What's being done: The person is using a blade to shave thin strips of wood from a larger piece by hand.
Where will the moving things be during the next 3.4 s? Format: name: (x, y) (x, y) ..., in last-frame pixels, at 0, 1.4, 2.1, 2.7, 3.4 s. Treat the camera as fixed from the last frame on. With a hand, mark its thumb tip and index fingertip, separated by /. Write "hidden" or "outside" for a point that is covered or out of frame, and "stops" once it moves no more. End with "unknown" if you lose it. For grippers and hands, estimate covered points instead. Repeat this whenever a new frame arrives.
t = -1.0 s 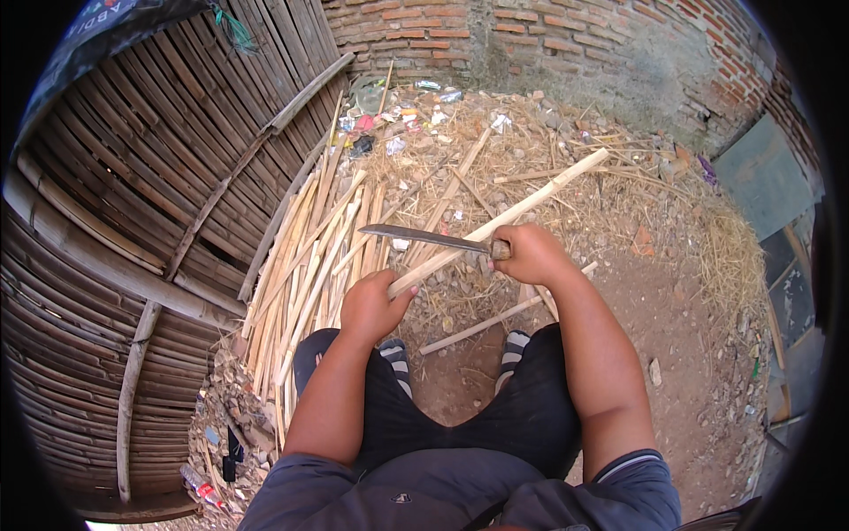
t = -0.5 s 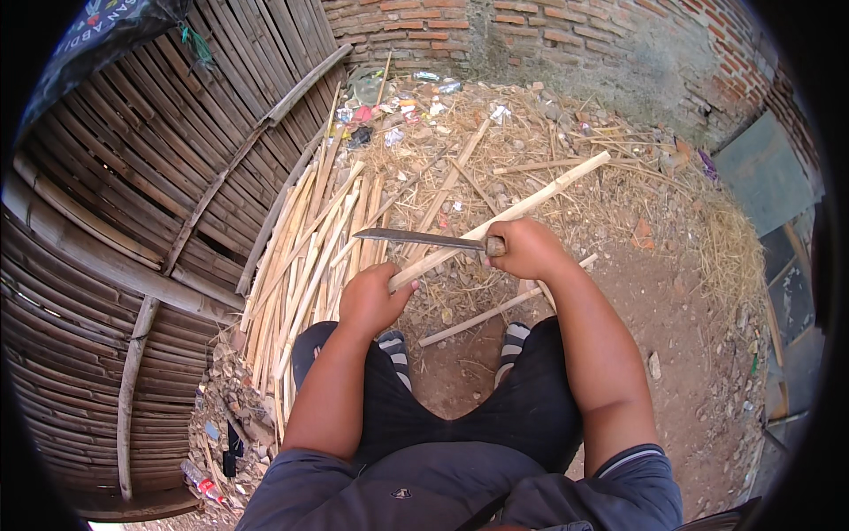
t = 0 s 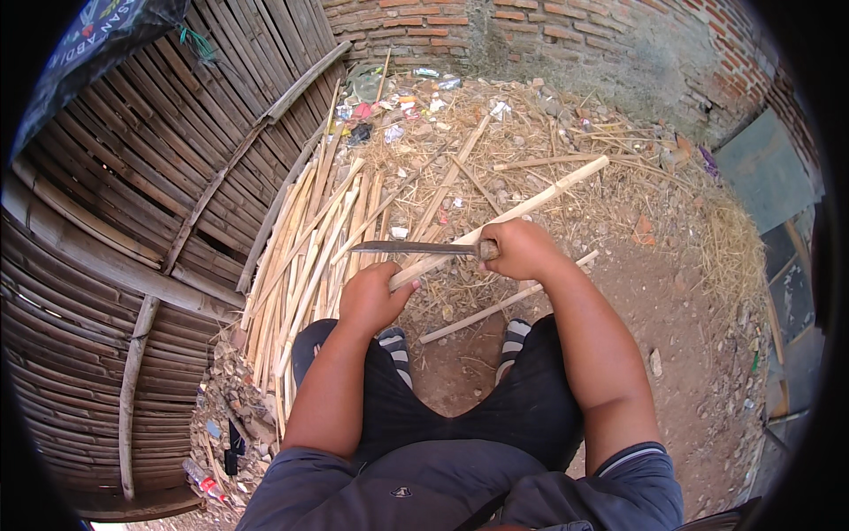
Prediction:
long knife with wooden handle: (424, 248) (459, 200) (445, 212) (438, 227) (437, 227)
right hand: (485, 270)/(484, 245) (509, 243)/(517, 224) (501, 251)/(509, 227) (495, 258)/(500, 237) (495, 259)/(500, 236)

